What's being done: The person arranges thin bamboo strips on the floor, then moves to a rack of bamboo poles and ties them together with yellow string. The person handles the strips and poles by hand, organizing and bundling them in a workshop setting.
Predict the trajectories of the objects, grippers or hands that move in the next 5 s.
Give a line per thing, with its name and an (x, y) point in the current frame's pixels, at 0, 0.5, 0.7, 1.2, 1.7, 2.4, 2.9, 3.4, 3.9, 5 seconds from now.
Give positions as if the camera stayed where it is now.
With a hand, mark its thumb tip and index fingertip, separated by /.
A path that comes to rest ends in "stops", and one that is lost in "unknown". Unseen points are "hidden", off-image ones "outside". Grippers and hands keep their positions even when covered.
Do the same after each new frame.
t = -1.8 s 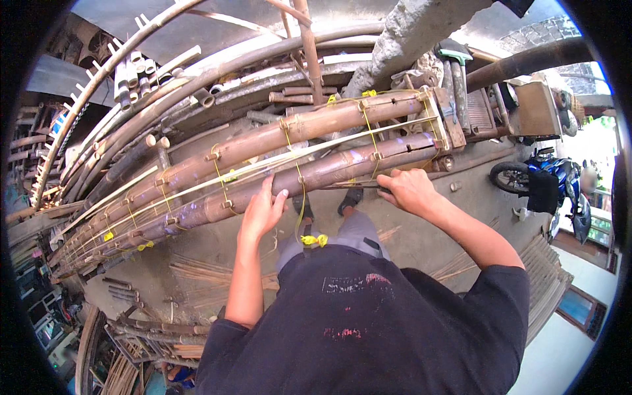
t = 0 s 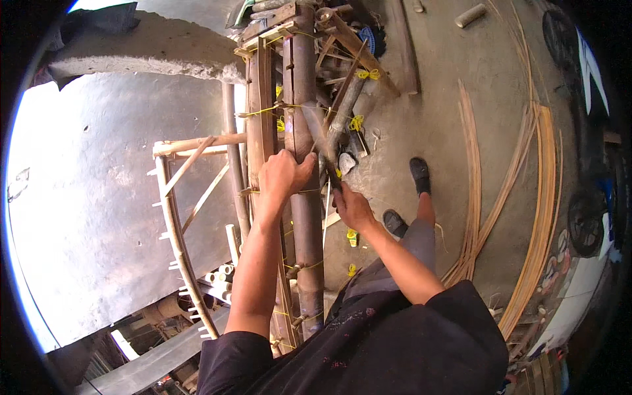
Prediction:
machete with black handle: (322, 146) (347, 142) (353, 135) (363, 120) (353, 102) (353, 93) (382, 150) (378, 122) (349, 115) (356, 115)
left hand: (312, 157)/(289, 167) (310, 152)/(285, 162) (311, 153)/(285, 164) (313, 160)/(287, 161) (322, 170)/(290, 155) (327, 170)/(292, 154) (325, 161)/(298, 140) (338, 149)/(326, 154) (336, 150)/(327, 149) (329, 156)/(315, 148)
right hand: (337, 191)/(340, 189) (334, 180)/(338, 175) (336, 175)/(340, 175) (335, 154)/(341, 155) (323, 127)/(330, 126) (334, 129)/(341, 124) (371, 178)/(373, 180) (369, 175)/(375, 165) (330, 133)/(334, 142) (330, 141)/(327, 142)

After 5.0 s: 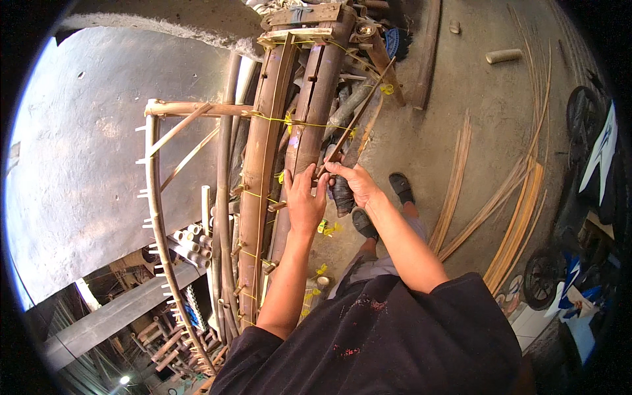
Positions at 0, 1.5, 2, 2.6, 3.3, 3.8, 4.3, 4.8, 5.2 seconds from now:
machete with black handle: (362, 145) (362, 142) (367, 141) (366, 139) (362, 139) (363, 139) (368, 136) (358, 140) (345, 167)
thin dark bamboo strip: (358, 116) (358, 111) (358, 111) (357, 114) (356, 114) (356, 112) (367, 105) (358, 107) (359, 110)
left hand: (326, 177)/(314, 165) (316, 172)/(313, 163) (315, 175)/(313, 167) (314, 183)/(311, 182) (313, 179)/(303, 163) (308, 177)/(303, 164) (312, 176)/(316, 165) stops
right hand: (331, 164)/(327, 162) (326, 167)/(326, 163) (323, 175)/(322, 174) (326, 175)/(323, 175) (322, 176)/(321, 176) (321, 174)/(319, 174) (325, 169)/(325, 171) (330, 175)/(338, 160) (332, 202)/(345, 181)

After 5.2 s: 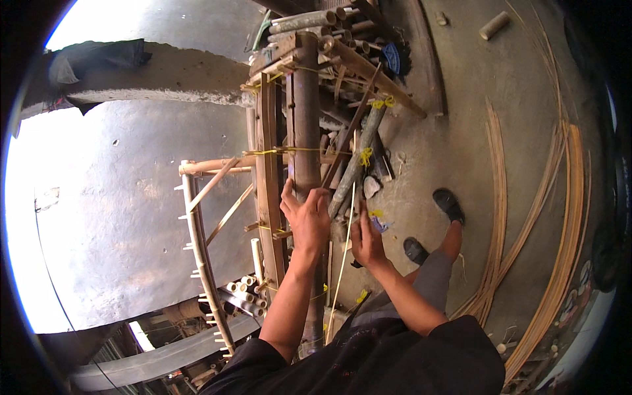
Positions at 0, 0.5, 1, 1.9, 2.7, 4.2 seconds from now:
machete with black handle: (357, 188) (352, 204) (342, 200) (359, 241) (369, 239) (328, 197)
left hand: (321, 200)/(321, 193) (319, 198)/(321, 192) (317, 198)/(315, 187) (311, 199)/(294, 188) stops
right hand: (353, 227)/(360, 202) (343, 236)/(349, 215) (341, 235)/(345, 214) (351, 234)/(352, 215) (341, 236)/(349, 218) (338, 228)/(343, 207)

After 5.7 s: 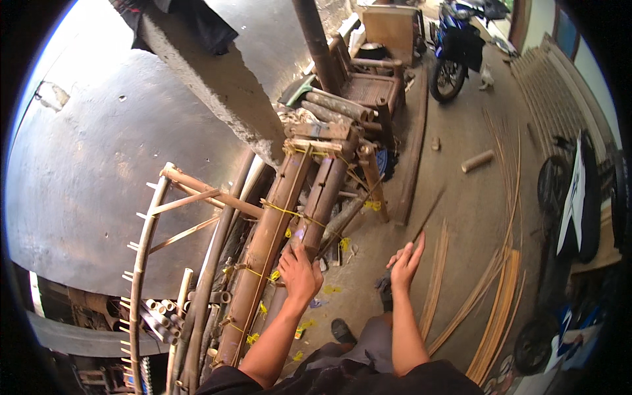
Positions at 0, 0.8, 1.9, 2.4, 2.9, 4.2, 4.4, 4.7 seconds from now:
machete with black handle: (420, 229) (338, 101) hidden hidden hidden hidden hidden hidden
red and grey plastic container: hidden hidden hidden hidden outside (286, 390) outside outside
left hand: (314, 265)/(298, 247) (331, 262)/(314, 248) (341, 331)/(331, 338) outside outside outside outside outside
right hand: (407, 243)/(419, 233) (366, 117)/(355, 105) (266, 101)/(265, 97) (182, 353)/(173, 353) outside (291, 384)/(276, 384) (296, 393)/(281, 391) outside

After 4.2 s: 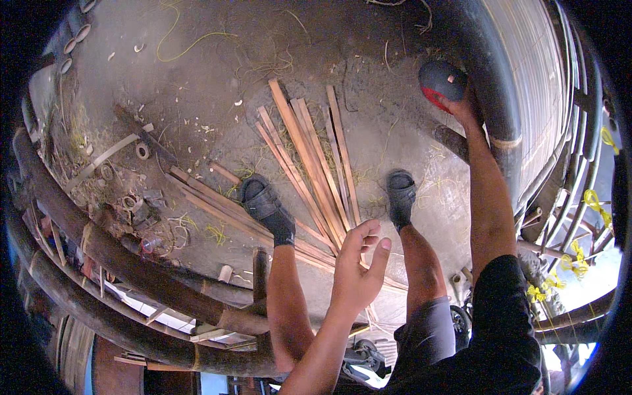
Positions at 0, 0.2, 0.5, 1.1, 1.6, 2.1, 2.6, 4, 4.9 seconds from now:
red and grey plastic container: (441, 86) (429, 84) (391, 86) (386, 94) (383, 97) (392, 96) (393, 97) (389, 96) (387, 97)
left hand: (386, 241)/(376, 225) (391, 235)/(381, 217) (401, 224)/(390, 206) (406, 213)/(395, 196) (408, 205)/(400, 195) (393, 197)/(382, 189) (396, 193)/(386, 188) (400, 192)/(390, 186) (399, 192)/(391, 185)
right hand: (438, 98)/(459, 75) (429, 104)/(448, 76) (393, 110)/(417, 75) (409, 107)/(423, 93) (397, 114)/(408, 112) (391, 105)/(407, 116) (393, 104)/(410, 116) (388, 106)/(408, 113) (385, 105)/(406, 114)

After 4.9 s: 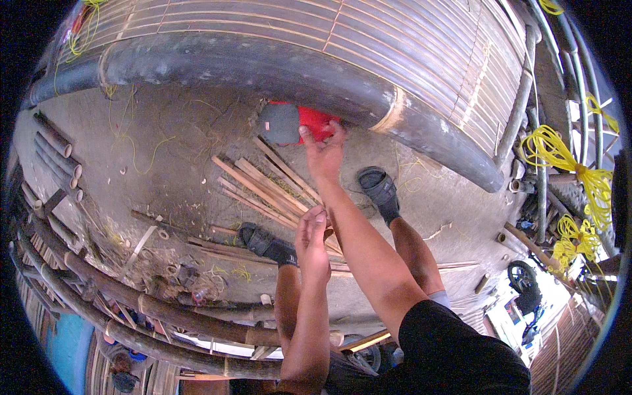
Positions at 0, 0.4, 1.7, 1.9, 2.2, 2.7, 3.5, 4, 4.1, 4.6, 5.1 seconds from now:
bundle of yellow string: hidden hidden hidden hidden (550, 268) (550, 268) (550, 268) (550, 268) (550, 268) (558, 294) (563, 320)
left hand: (320, 216)/(321, 207) (321, 217)/(320, 208) (317, 317)/(334, 292) (389, 390)/(364, 320) unknown
right hand: (301, 130)/(332, 122) (292, 141)/(325, 111) (349, 365)/(359, 333) (455, 333)/(462, 305) (522, 311)/(520, 297) (494, 319)/(485, 310) (475, 327)/(468, 321) (485, 308)/(481, 305) (505, 299)/(502, 295) (563, 276)/(563, 270) (586, 309)/(586, 307)

